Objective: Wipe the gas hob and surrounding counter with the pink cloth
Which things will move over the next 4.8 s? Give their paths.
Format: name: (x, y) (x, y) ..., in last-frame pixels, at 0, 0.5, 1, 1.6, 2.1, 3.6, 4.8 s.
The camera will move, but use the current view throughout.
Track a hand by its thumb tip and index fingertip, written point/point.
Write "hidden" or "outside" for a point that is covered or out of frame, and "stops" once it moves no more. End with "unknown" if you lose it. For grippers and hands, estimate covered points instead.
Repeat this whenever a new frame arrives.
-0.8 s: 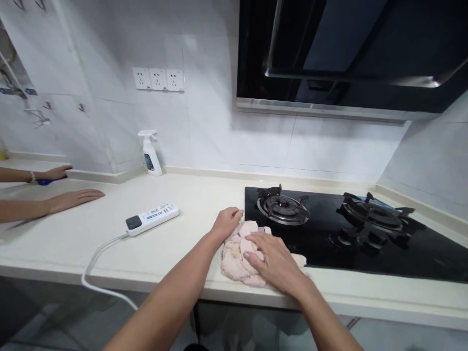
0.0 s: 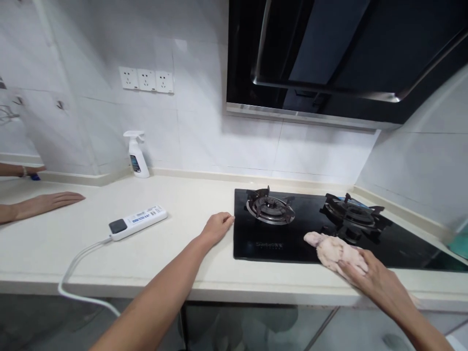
pink cloth: (277, 261) (270, 271) (235, 286) (386, 282) (325, 270) (305, 238) (273, 232)

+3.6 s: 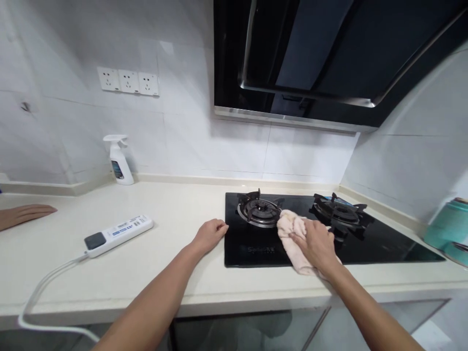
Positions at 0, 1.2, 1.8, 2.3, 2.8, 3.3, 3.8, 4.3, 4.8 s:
pink cloth: (296, 240) (265, 234) (288, 261) (247, 253) (241, 241) (250, 264) (254, 279) (277, 274) (343, 277)
left hand: (227, 226)/(225, 234) (230, 228)/(231, 232) (230, 230)/(232, 234) (229, 220)/(232, 224) (227, 217)/(229, 217) (228, 217)/(230, 225) (232, 222)/(231, 231) stops
right hand: (296, 232)/(300, 223) (251, 221)/(258, 218) (283, 256)/(282, 246) (233, 238)/(232, 228) (226, 229)/(227, 219) (248, 265)/(246, 253) (252, 284)/(246, 269) (270, 273)/(270, 257) (337, 265)/(340, 266)

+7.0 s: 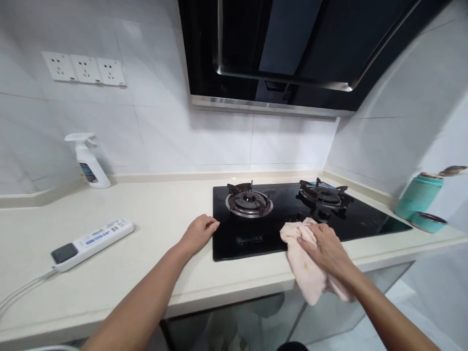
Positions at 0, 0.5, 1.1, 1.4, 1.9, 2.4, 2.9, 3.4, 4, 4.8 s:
pink cloth: (309, 257) (317, 248) (334, 241) (319, 250) (258, 255) (202, 280) (203, 299) (207, 301) (206, 304) (201, 302)
right hand: (301, 239)/(302, 232) (314, 233)/(315, 226) (333, 226)/(336, 223) (315, 240)/(313, 231) (253, 246)/(249, 236) (188, 297)/(187, 270) (205, 338)/(198, 307) (211, 343)/(201, 308) (210, 336)/(202, 306) outside/(165, 338)

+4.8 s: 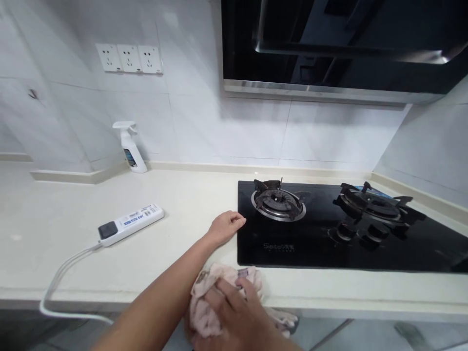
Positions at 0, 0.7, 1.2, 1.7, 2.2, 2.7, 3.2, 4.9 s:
pink cloth: (223, 302) (279, 305) (402, 311) (216, 302) (285, 304) (433, 310) hidden (467, 314)
right hand: outside/(187, 331) (300, 317)/(277, 312) (417, 317)/(393, 285) (196, 310)/(194, 286) (303, 309)/(291, 287) (447, 312)/(425, 284) unknown

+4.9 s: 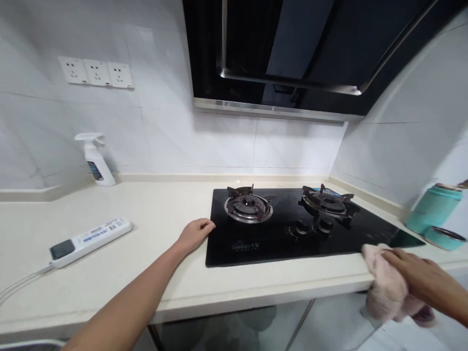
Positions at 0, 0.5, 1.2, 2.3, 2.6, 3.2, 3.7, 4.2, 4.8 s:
pink cloth: (389, 283) (226, 307) (297, 259) (227, 267) (268, 259) (245, 265) (259, 268) (218, 242) (206, 272)
left hand: (214, 225)/(214, 231) (214, 225)/(213, 231) (213, 227)/(213, 232) (211, 220)/(212, 231) (211, 223)/(212, 230) (259, 261)/(258, 240) (283, 271)/(281, 242) (229, 231)/(232, 220) (223, 260)/(231, 248)
right hand: (386, 270)/(370, 264) (238, 301)/(240, 284) (318, 244)/(332, 233) (237, 271)/(223, 257) (278, 252)/(267, 247) (289, 249)/(284, 243) (296, 239)/(288, 237) (288, 244)/(282, 239) (288, 245)/(283, 240)

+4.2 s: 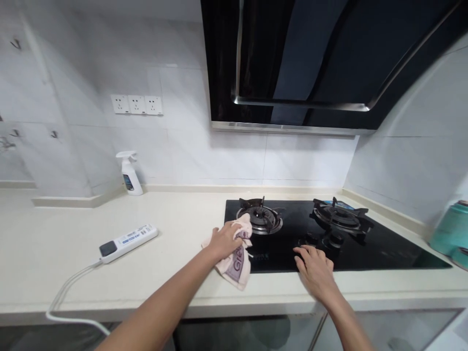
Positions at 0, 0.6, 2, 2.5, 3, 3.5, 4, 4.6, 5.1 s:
pink cloth: (233, 250) (223, 275) (192, 297) (207, 231) (203, 249) (166, 287) (180, 240) (197, 213) (213, 215)
left hand: (242, 239)/(245, 229) (237, 265)/(244, 255) (211, 280)/(209, 253) (219, 222)/(210, 213) (211, 237)/(212, 225) (174, 270)/(180, 251) (191, 228)/(187, 218) (205, 205)/(202, 199) (218, 207)/(221, 203)

